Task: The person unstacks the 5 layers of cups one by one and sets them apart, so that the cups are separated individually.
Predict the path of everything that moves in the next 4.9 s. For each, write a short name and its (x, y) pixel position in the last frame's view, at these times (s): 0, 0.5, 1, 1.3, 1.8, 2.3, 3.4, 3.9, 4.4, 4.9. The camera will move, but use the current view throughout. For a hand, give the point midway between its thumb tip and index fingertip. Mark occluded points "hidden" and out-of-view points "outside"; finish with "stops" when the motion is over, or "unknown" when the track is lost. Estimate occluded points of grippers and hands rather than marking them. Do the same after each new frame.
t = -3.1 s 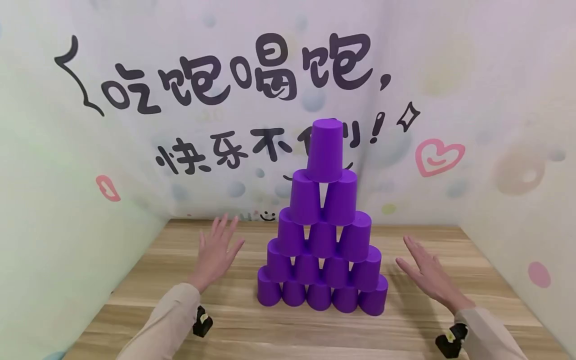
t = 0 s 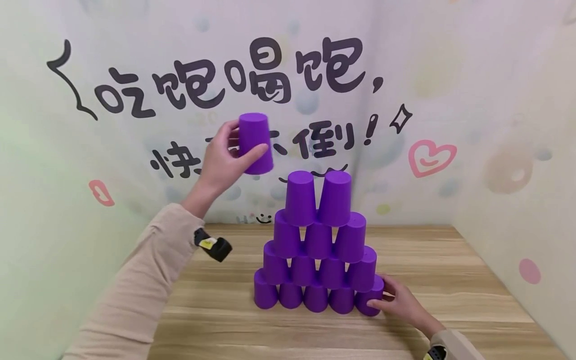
purple plastic cup: (256, 143) (199, 201) (186, 244) (187, 256) (186, 256) (181, 253) stops
purple plastic cup: (301, 198) (301, 198) (301, 198) (301, 198) (301, 198) (301, 198) (301, 198) (301, 198) (250, 183) (211, 221)
left hand: (255, 135) (199, 194) (183, 238) (184, 254) (182, 255) (179, 230) (294, 179) (300, 183) (248, 170) (209, 212)

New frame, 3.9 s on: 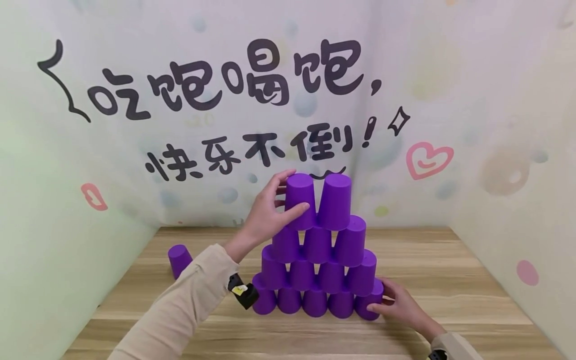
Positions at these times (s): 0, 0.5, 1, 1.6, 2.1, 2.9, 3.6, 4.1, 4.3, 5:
purple plastic cup: (301, 201) (249, 186) (209, 225) (213, 256) (208, 264) (206, 259) stops
left hand: (300, 186) (246, 172) (205, 216) (212, 246) (206, 254) (203, 250) (212, 220) (290, 166) (322, 164) (339, 183)

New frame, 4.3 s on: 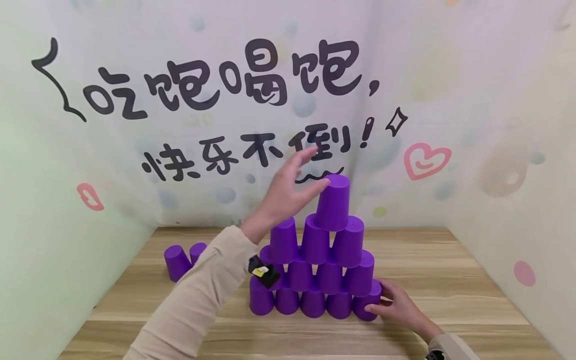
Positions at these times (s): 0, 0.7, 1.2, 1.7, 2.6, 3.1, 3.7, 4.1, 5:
purple plastic cup: (333, 203) (333, 200) (266, 186) (223, 222) (226, 260) stops
left hand: (320, 165) (337, 184) (269, 171) (224, 210) (226, 249) (225, 246) (224, 229) (246, 200) (286, 222)

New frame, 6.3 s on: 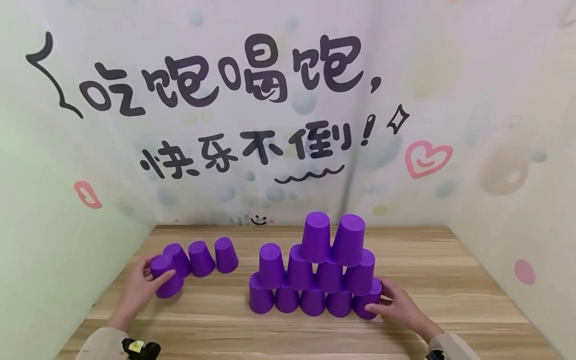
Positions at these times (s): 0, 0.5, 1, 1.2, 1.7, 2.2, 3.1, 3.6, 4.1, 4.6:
purple plastic cup: (167, 276) (166, 283) (163, 284) stops
purple plastic cup: (316, 237) (316, 237) (316, 237) (316, 237) (316, 237) (316, 237) (314, 234) (264, 220) (207, 250) (194, 271)
left hand: (165, 262) (164, 270) (160, 271) (157, 264) (208, 210) (292, 206) (318, 217) (264, 204) (208, 232) (193, 256)

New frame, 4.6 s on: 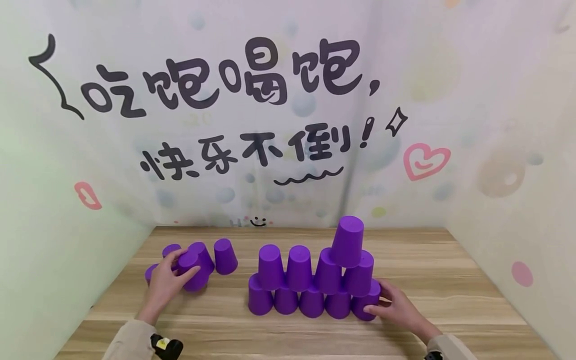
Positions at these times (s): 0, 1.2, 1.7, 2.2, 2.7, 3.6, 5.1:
purple plastic cup: (347, 241) (347, 241) (347, 241) (347, 241) (347, 241) (308, 212) (218, 274)
left hand: (192, 257) (190, 252) (249, 209) (331, 214) (353, 227) (308, 198) (218, 262)

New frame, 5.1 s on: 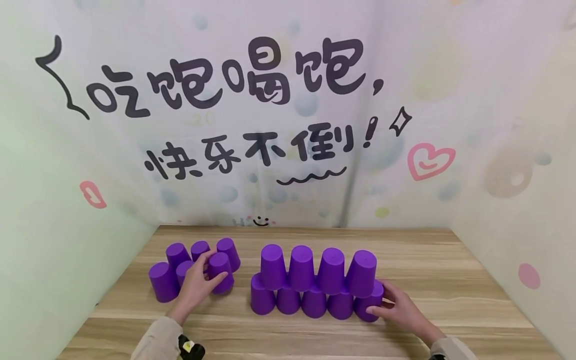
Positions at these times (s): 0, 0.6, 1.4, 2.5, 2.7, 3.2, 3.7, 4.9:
purple plastic cup: (274, 266) (274, 266) (274, 266) (274, 266) (263, 259) (188, 252) (137, 281) (143, 306)
left hand: (221, 261) (217, 266) (233, 238) (275, 252) (263, 245) (188, 238) (135, 265) (141, 292)

